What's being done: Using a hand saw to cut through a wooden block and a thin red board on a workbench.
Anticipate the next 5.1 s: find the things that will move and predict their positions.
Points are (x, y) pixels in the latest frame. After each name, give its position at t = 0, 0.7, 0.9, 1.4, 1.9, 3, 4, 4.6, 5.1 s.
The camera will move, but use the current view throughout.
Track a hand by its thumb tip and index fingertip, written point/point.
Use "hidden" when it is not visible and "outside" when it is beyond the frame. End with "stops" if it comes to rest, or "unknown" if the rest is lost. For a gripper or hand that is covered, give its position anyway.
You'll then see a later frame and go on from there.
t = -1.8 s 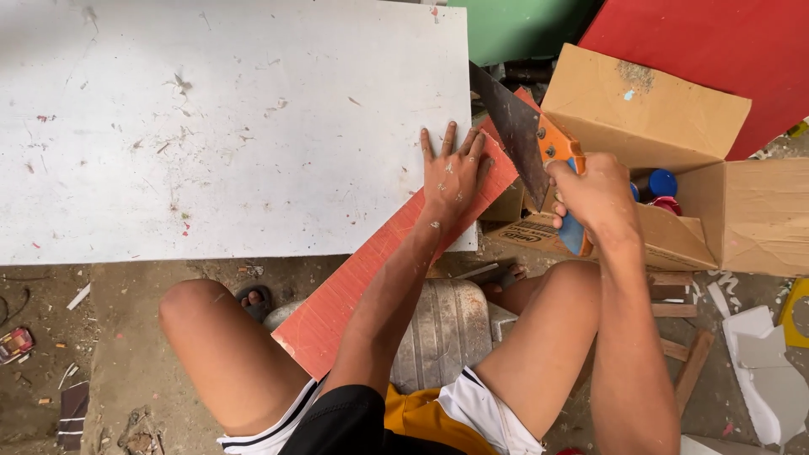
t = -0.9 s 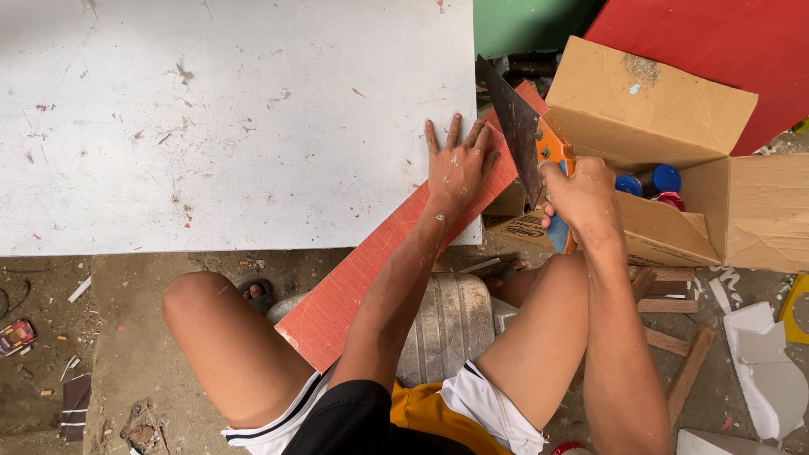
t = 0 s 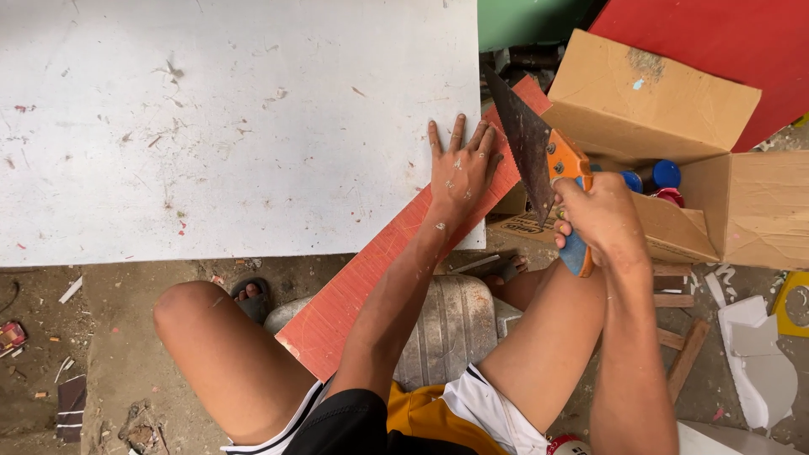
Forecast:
hand saw with orange and blue handle: (542, 154) (551, 153) (548, 146) (554, 148) (560, 133) (559, 159) (555, 152) (548, 157) (554, 166)
left hand: (500, 155)/(492, 130) (500, 157)/(495, 131) (499, 155)/(494, 128) (498, 159)/(490, 133) (498, 154)/(492, 133) (497, 141)/(490, 131) stops
right hand: (558, 191)/(549, 206) (569, 175)/(563, 193) (567, 167)/(563, 187) (570, 153)/(569, 171) (573, 121)/(585, 129) (571, 225)/(599, 177) (568, 229)/(593, 187) (561, 236)/(585, 187) (579, 249)/(594, 196)

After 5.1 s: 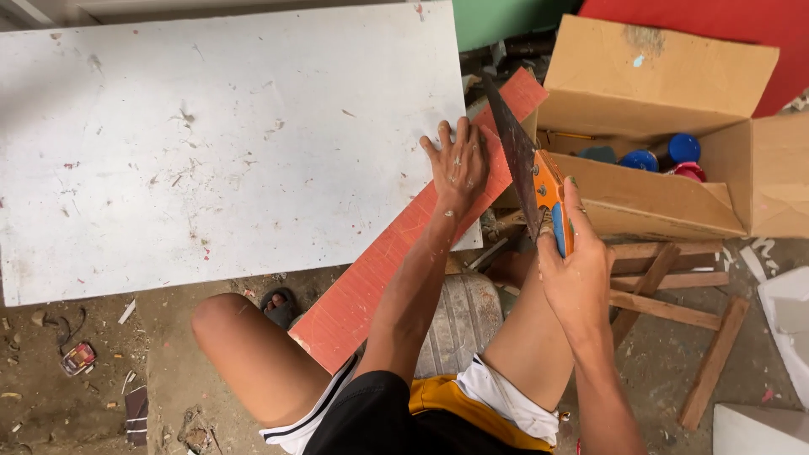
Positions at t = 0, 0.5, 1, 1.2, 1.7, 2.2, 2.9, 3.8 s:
hand saw with orange and blue handle: (526, 164) (531, 171) (527, 142) (521, 141) (519, 137) (528, 144) (529, 130) (520, 148)
right hand: (557, 240)/(566, 189) (551, 240)/(570, 186) (546, 208)/(564, 158) (538, 194)/(555, 146) (535, 189)/(553, 147) (545, 205)/(565, 160) (543, 177)/(566, 140) (534, 214)/(561, 169)

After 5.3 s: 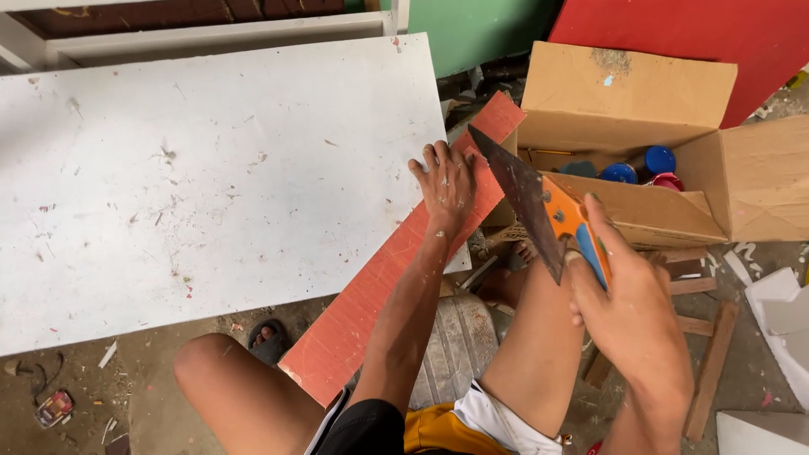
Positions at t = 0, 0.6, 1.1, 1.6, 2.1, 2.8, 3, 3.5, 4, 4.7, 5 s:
hand saw with orange and blue handle: (537, 202) (522, 181) (532, 187) (505, 162) (528, 189) (516, 167) (515, 167) (515, 178) (514, 179) (531, 217) (518, 215)
left hand: (471, 154)/(457, 167) (469, 156)/(456, 168) (465, 155)/(455, 162) (469, 158)/(456, 165) (469, 155)/(456, 167) (477, 159)/(456, 165) (474, 176)/(465, 167) (481, 239)/(470, 194) stops
right hand: (583, 262)/(588, 204) (553, 219)/(557, 172) (576, 221)/(575, 159) (526, 191)/(533, 146) (563, 227)/(561, 176) (535, 201)/(539, 155) (542, 212)/(568, 156) (535, 223)/(552, 170) (534, 242)/(555, 205) (567, 257)/(572, 208) (547, 247)/(555, 197)

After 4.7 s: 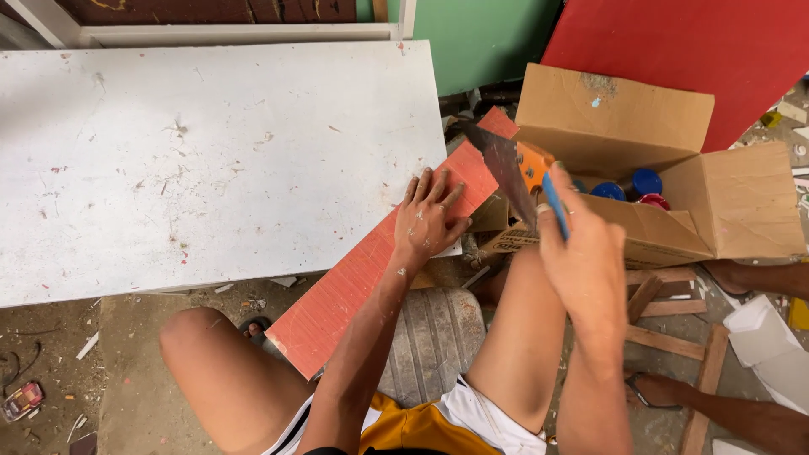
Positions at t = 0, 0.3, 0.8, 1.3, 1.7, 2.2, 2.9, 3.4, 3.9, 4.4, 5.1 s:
hand saw with orange and blue handle: (514, 174) (502, 168) (489, 166) (484, 168) (487, 161) (489, 151) (486, 162) (469, 159) (469, 153) (464, 140) (475, 154)
long thin red board: (383, 259) (382, 260) (388, 267) (388, 274) (389, 275) (378, 259) (353, 254) (346, 249) (349, 248) stops
left hand: (468, 222)/(463, 186) (467, 221)/(462, 185) (463, 216)/(448, 183) (454, 175)/(443, 151) (447, 175)/(442, 148) (449, 169)/(450, 141) (453, 168)/(440, 142) (442, 167)/(435, 138) (443, 163)/(435, 134) stops
right hand: (547, 210)/(552, 166) (528, 196)/(536, 152) (515, 199)/(518, 152) (509, 208)/(510, 165) (520, 200)/(522, 154) (520, 197)/(521, 153) (512, 203)/(517, 160) (493, 209)/(498, 164) (498, 202)/(503, 158) (480, 184)/(489, 142) (502, 214)/(517, 173)

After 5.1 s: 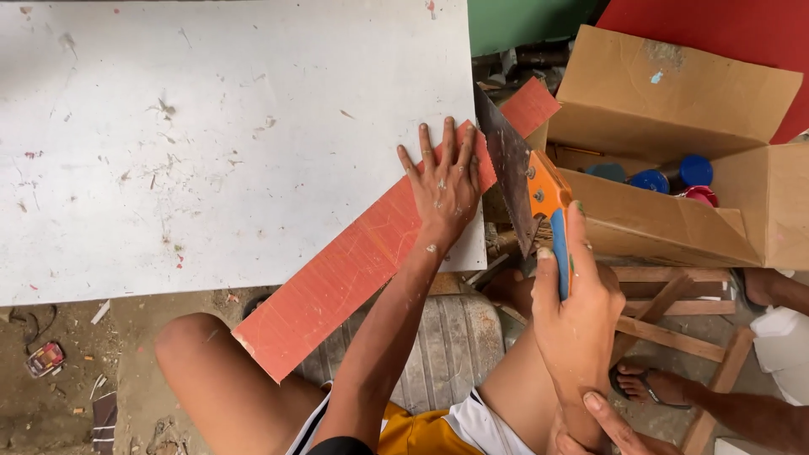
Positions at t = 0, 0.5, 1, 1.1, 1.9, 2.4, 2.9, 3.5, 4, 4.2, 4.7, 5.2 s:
hand saw with orange and blue handle: (525, 179) (518, 207) (515, 235) (515, 231) (512, 207) (508, 162) (511, 177) (507, 190) (515, 212) (514, 173) (510, 157) (513, 157)
right hand: (552, 260)/(576, 208) (527, 294)/(554, 260) (521, 334)/(546, 300) (523, 326)/(549, 292) (513, 301)/(541, 267) (511, 239)/(537, 196) (511, 272)/(538, 227) (501, 286)/(531, 245) (516, 305)/(552, 263) (515, 269)/(544, 226) (514, 244)/(540, 197) (512, 242)/(542, 196)

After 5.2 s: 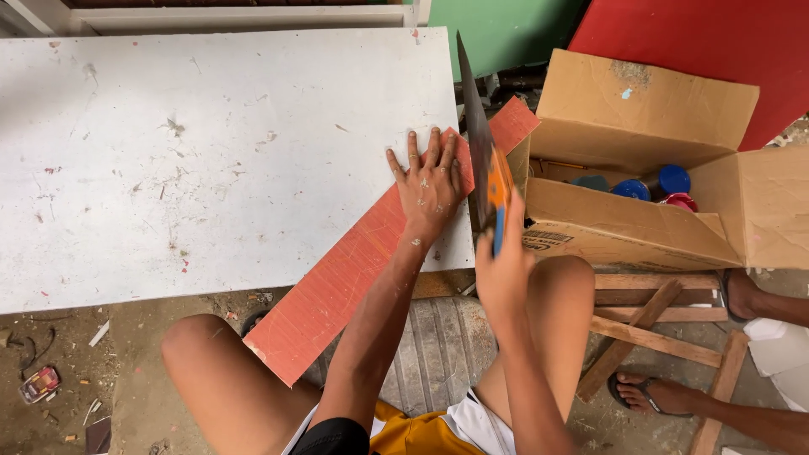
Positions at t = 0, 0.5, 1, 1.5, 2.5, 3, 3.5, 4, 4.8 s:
hand saw with orange and blue handle: (487, 154) (487, 133) (524, 194) (484, 130) (483, 133) (487, 216) (490, 241) (488, 185) (487, 230)
long thin red board: (365, 257) (366, 258) (354, 217) (379, 272) (378, 269) (366, 262) (371, 256) stops
left hand: (452, 162)/(450, 134) (450, 163)/(448, 134) (453, 163)/(451, 145) (443, 163)/(438, 145) (457, 163)/(452, 133) (446, 164)/(454, 133) (440, 170)/(454, 138) stops
right hand: (492, 232)/(515, 188) (498, 162)/(524, 115) (521, 253)/(564, 217) (492, 190)/(510, 145) (495, 171)/(510, 118) (487, 297)/(512, 258) (492, 332)/(511, 285) (495, 261)/(511, 219) (493, 324)/(514, 278)

